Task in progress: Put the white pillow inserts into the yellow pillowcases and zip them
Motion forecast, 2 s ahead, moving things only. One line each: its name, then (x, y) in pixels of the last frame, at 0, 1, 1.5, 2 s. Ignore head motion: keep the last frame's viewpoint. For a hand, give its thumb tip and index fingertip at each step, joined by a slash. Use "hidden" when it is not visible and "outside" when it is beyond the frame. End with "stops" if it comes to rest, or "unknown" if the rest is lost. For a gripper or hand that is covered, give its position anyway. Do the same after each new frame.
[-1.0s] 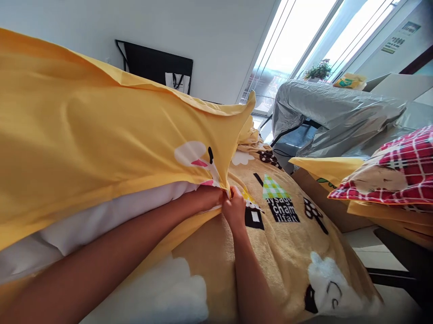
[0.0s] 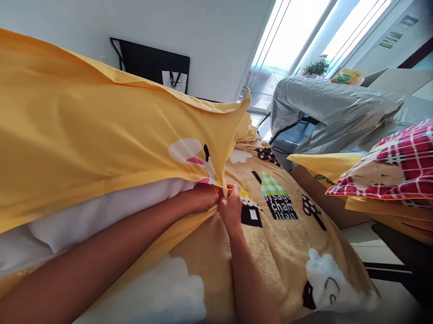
right hand: (221, 191)/(222, 188) (222, 199)/(219, 198) (222, 196)/(218, 198) (221, 196)/(219, 191)

